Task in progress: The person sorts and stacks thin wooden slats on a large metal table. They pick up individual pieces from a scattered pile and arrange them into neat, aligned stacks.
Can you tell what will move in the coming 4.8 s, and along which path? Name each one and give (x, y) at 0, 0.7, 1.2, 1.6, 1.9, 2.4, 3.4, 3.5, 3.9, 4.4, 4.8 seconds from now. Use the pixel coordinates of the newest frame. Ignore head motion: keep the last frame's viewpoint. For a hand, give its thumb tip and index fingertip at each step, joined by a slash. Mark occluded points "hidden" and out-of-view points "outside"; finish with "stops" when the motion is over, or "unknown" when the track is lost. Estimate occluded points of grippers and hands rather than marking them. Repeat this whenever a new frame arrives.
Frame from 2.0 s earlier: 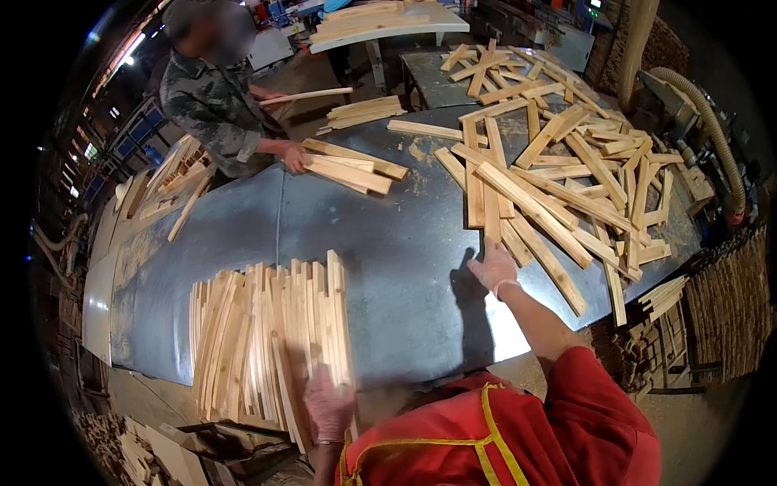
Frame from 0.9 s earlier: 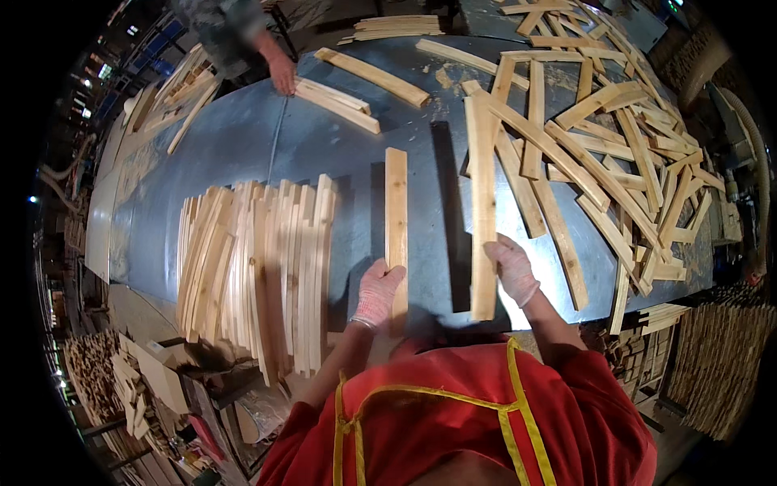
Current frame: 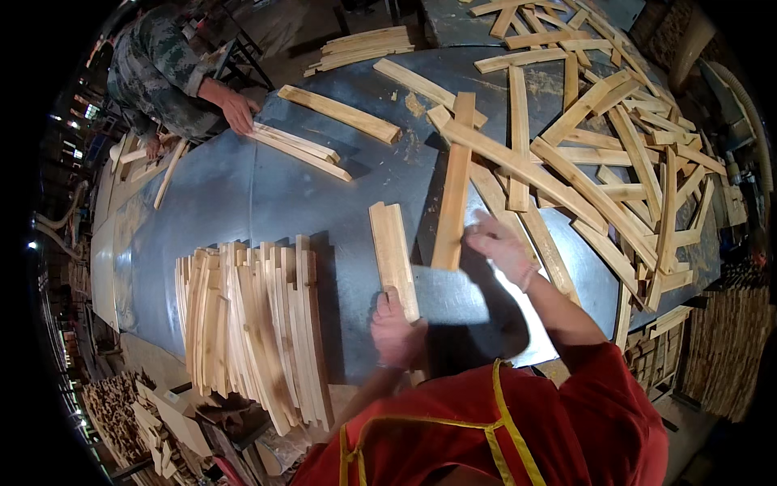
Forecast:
pale wooden slat: (384, 261) (377, 277) (373, 250) (369, 250) (368, 258) (380, 265) (365, 261) (358, 264) (348, 289) stops
knotted wooden slat: (401, 261) (380, 284) (379, 259) (377, 252) (374, 267) (385, 275) (370, 266) (362, 272) (353, 297) (355, 306) (355, 306)
long wooden slat: (527, 171) (409, 274) (388, 251) (385, 248) (383, 255) (392, 263) (377, 259) (370, 264) (361, 289) (361, 298) (361, 298)
reddish wooden slat: (455, 180) (455, 180) (455, 191) (451, 245) (451, 245) (451, 245) (451, 245) (451, 245) (451, 245) (430, 249) (413, 253)
pale wooden slat: (518, 134) (518, 134) (518, 134) (524, 132) (449, 232) (428, 269) (384, 254) (376, 258) (367, 283) stops
pale wooden slat: (489, 191) (489, 191) (489, 191) (489, 191) (489, 191) (489, 191) (484, 219) (483, 229) (468, 266) (528, 202) (535, 213)
left hand: (421, 323)/(387, 290) (397, 312)/(379, 286) (393, 305)/(373, 272) (387, 300)/(371, 269) (388, 299)/(379, 273) (418, 319)/(384, 287) (386, 326)/(362, 297) (385, 331)/(361, 302) (402, 335)/(381, 308) (426, 319)/(408, 291) (423, 317)/(418, 295)
right hand: (474, 234)/(477, 208) (418, 325)/(423, 313) (447, 258)/(462, 221) (510, 187)/(529, 172) (446, 306)/(458, 270) (432, 285)/(443, 255) (504, 265)/(504, 261) (496, 265)/(493, 254) (485, 313)/(488, 291) (563, 275)/(569, 247) (557, 285)/(564, 254)

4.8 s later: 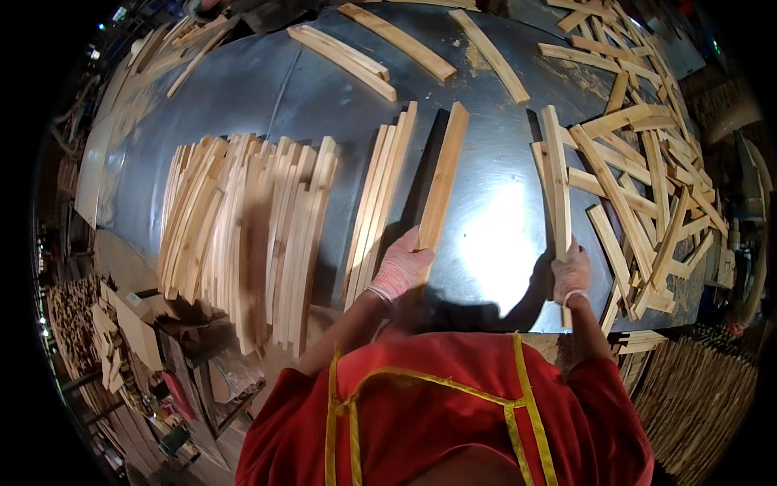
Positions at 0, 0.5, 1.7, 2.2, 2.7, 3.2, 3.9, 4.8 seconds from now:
pale wooden slat: (363, 207) (363, 207) (363, 207) (363, 207) (363, 207) (363, 207) (375, 218) (376, 219)
knotted wooden slat: (369, 216) (369, 216) (369, 216) (369, 216) (369, 216) (369, 216) (380, 228) (380, 226)
reddish wooden slat: (441, 185) (398, 187) (454, 196) (454, 195) (448, 190) (316, 220) (321, 228) (321, 228)
pale wooden slat: (386, 200) (386, 200) (386, 200) (386, 200) (386, 200) (386, 200) (395, 214) (394, 210)
pale wooden slat: (559, 188) (508, 198) (466, 193) (466, 192) (459, 183) (330, 223) (334, 233) (334, 233)
long knotted wooden slat: (546, 207) (505, 224) (467, 224) (467, 231) (472, 235) (460, 239) (407, 228) (446, 215)
left hand: (432, 252)/(431, 231) (382, 269)/(374, 243) (457, 276)/(436, 249) (455, 277)/(437, 252) (448, 270)/(432, 256) (318, 309)/(299, 287) (372, 264)/(364, 247) (402, 296)/(379, 265)
right hand: (559, 263)/(571, 237) (518, 281)/(536, 259) (461, 274)/(462, 250) (457, 270)/(467, 247) (469, 264)/(465, 256) (460, 267)/(457, 260) (398, 268)/(394, 254) (426, 254)/(433, 229)

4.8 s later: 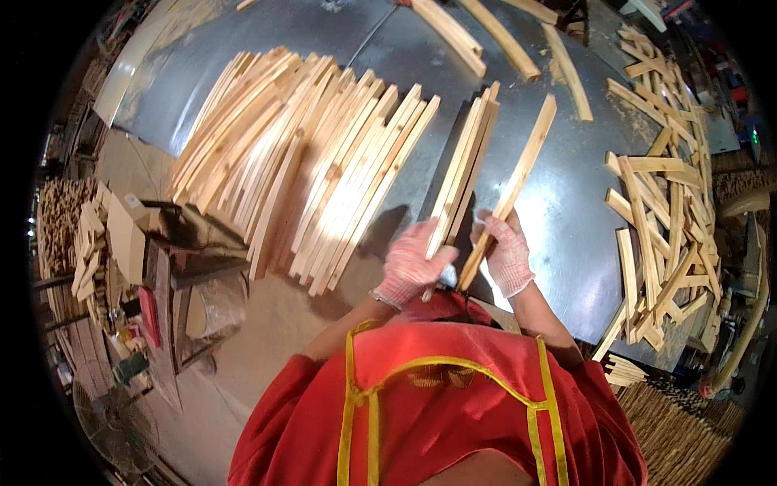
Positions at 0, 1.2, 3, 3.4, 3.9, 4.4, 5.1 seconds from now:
pale wooden slat: (454, 170) (456, 146) hidden hidden hidden hidden hidden
knotted wooden slat: (460, 176) (462, 159) hidden hidden hidden hidden hidden
long knotted wooden slat: (510, 191) (476, 173) hidden hidden hidden hidden hidden
thin wooden slat: hidden (690, 273) (692, 292) (702, 281) (584, 218) (552, 221) (550, 204)
pale wooden slat: hidden (629, 281) (629, 281) (629, 281) (650, 270) (620, 248) (539, 200)
long wooden slat: (642, 228) (642, 228) (642, 228) (642, 228) (642, 228) (642, 228) (631, 211)
left hand: (453, 253)/(435, 218) (443, 210)/(416, 186) (484, 248)/(493, 205) (582, 296)/(583, 271) (490, 268)/(492, 240) (488, 277)/(483, 236) (462, 278)/(467, 245)
right hand: (490, 218)/(495, 200) (457, 238)/(458, 211) (652, 296)/(658, 301) (619, 308)/(615, 291) (621, 253)/(616, 260) (579, 254)/(578, 254) (625, 248)/(630, 243)

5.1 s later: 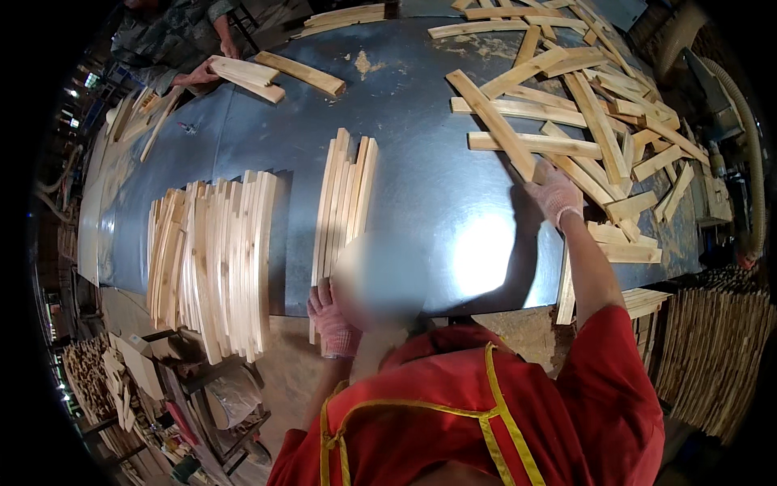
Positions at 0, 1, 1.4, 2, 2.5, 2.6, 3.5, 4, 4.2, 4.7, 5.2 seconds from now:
thin wooden slat: (353, 207) (370, 217) (370, 217) hidden hidden hidden hidden hidden hidden hidden hidden
pale wooden slat: (363, 204) (377, 219) (377, 219) hidden hidden hidden hidden hidden hidden hidden hidden
long wooden slat: (507, 140) (372, 220) (369, 238) hidden hidden hidden hidden hidden hidden hidden hidden
pale wooden slat: hidden (556, 202) (460, 221) (392, 206) (287, 231) (267, 238) hidden hidden hidden hidden hidden
wide wooden slat: (537, 143) (537, 143) (537, 143) (486, 190) (455, 232) (453, 239) (403, 224) (339, 204) (269, 248) (264, 241) hidden
tan wooden slat: hidden (572, 239) (572, 239) (572, 239) (572, 239) (572, 239) (572, 233) (478, 242) (450, 245) (438, 256) (421, 254)
left hand: (354, 304)/(336, 276) (359, 295)/(345, 266) (463, 265)/(463, 262) (388, 287)/(381, 263) (283, 293)/(270, 272) (274, 297)/(258, 278) (404, 287)/(400, 270) (336, 283)/(333, 271) (278, 297)/(267, 283) (277, 303)/(268, 285) (415, 290)/(417, 288)
right hand: (529, 182)/(538, 172) (550, 216)/(563, 199) (492, 195)/(490, 183) (486, 182)/(483, 185) (463, 230)/(453, 227) (459, 239)/(451, 234) (556, 275)/(572, 268) (487, 272)/(467, 271) (445, 274)/(437, 261) (425, 288)/(422, 280) (433, 321)/(431, 310)

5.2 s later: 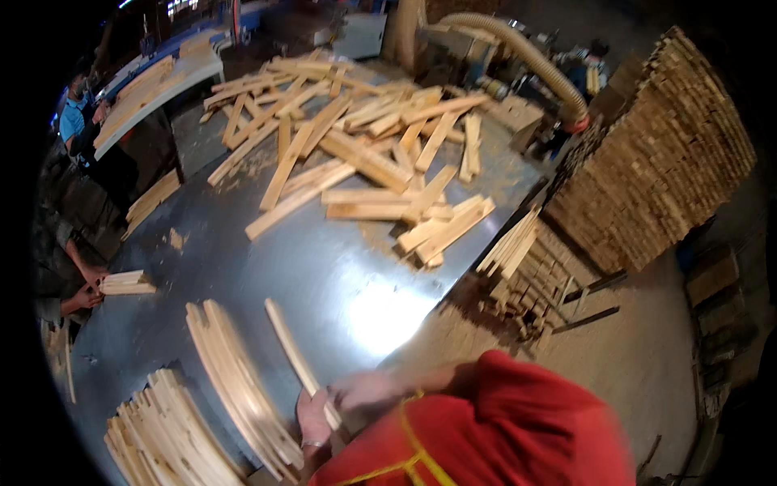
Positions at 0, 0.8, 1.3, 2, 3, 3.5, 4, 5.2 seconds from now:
tan wooden slat: (300, 364) (291, 337) (283, 349) (278, 355) (242, 373) (216, 438) (213, 448) hidden
thin wooden slat: (447, 227) (433, 229) (331, 348) (276, 348) (239, 362) (218, 431) (219, 441) hidden
tan wooden slat: hidden hidden (348, 236) (348, 236) (299, 343) (305, 347) (281, 371) (281, 371)
tan wooden slat: hidden hidden (381, 308) (346, 305) (346, 305) (346, 305) (346, 305) (335, 333)
left hand: (319, 393)/(321, 390) (314, 379)/(299, 378) (310, 383)/(299, 381) (327, 387)/(290, 382) (288, 414)/(262, 409) (251, 445)/(228, 439) (269, 446)/(259, 448) (273, 458)/(256, 451)
right hand: (346, 404)/(341, 398) (440, 220)/(437, 213) (364, 323)/(356, 318) (309, 339)/(304, 322) (311, 356)/(303, 323) (312, 351)/(306, 342) (297, 357)/(291, 339) (321, 354)/(317, 341)

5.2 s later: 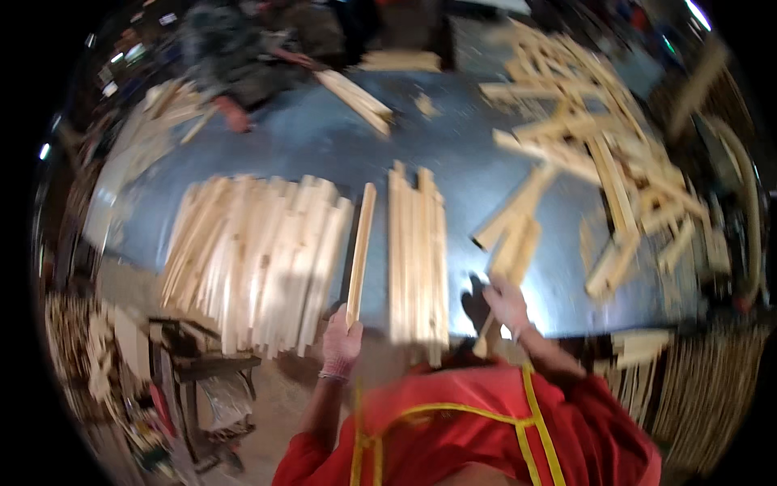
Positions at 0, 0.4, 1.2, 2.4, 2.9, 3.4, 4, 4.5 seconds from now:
tan wooden slat: (506, 286) (503, 303) (507, 301) (363, 243) (361, 243) (330, 270) stops
wide tan wooden slat: (516, 207) (516, 207) (516, 207) (517, 270) (483, 273) (491, 266) (448, 252) (446, 251)
thin wooden slat: (359, 255) (325, 270) (325, 270) (325, 270) (325, 270) (325, 270) hidden hidden
pair of short wooden slats: hidden hidden (529, 161) (529, 161) (529, 161) (529, 161) (536, 157) (558, 192)
left hand: (357, 323)/(347, 306) (408, 314)/(388, 286) (383, 289)/(374, 274) (366, 296)/(354, 281) (356, 295)/(343, 277) (448, 302)/(429, 279) (447, 310)/(447, 284) (453, 310)/(445, 283)
right hand: (489, 290)/(490, 278) (507, 214)/(527, 196) (500, 295)/(515, 264) (525, 289)/(513, 267) (483, 291)/(478, 272) (501, 266)/(485, 270) (496, 163)/(501, 146) (561, 240)/(560, 224)

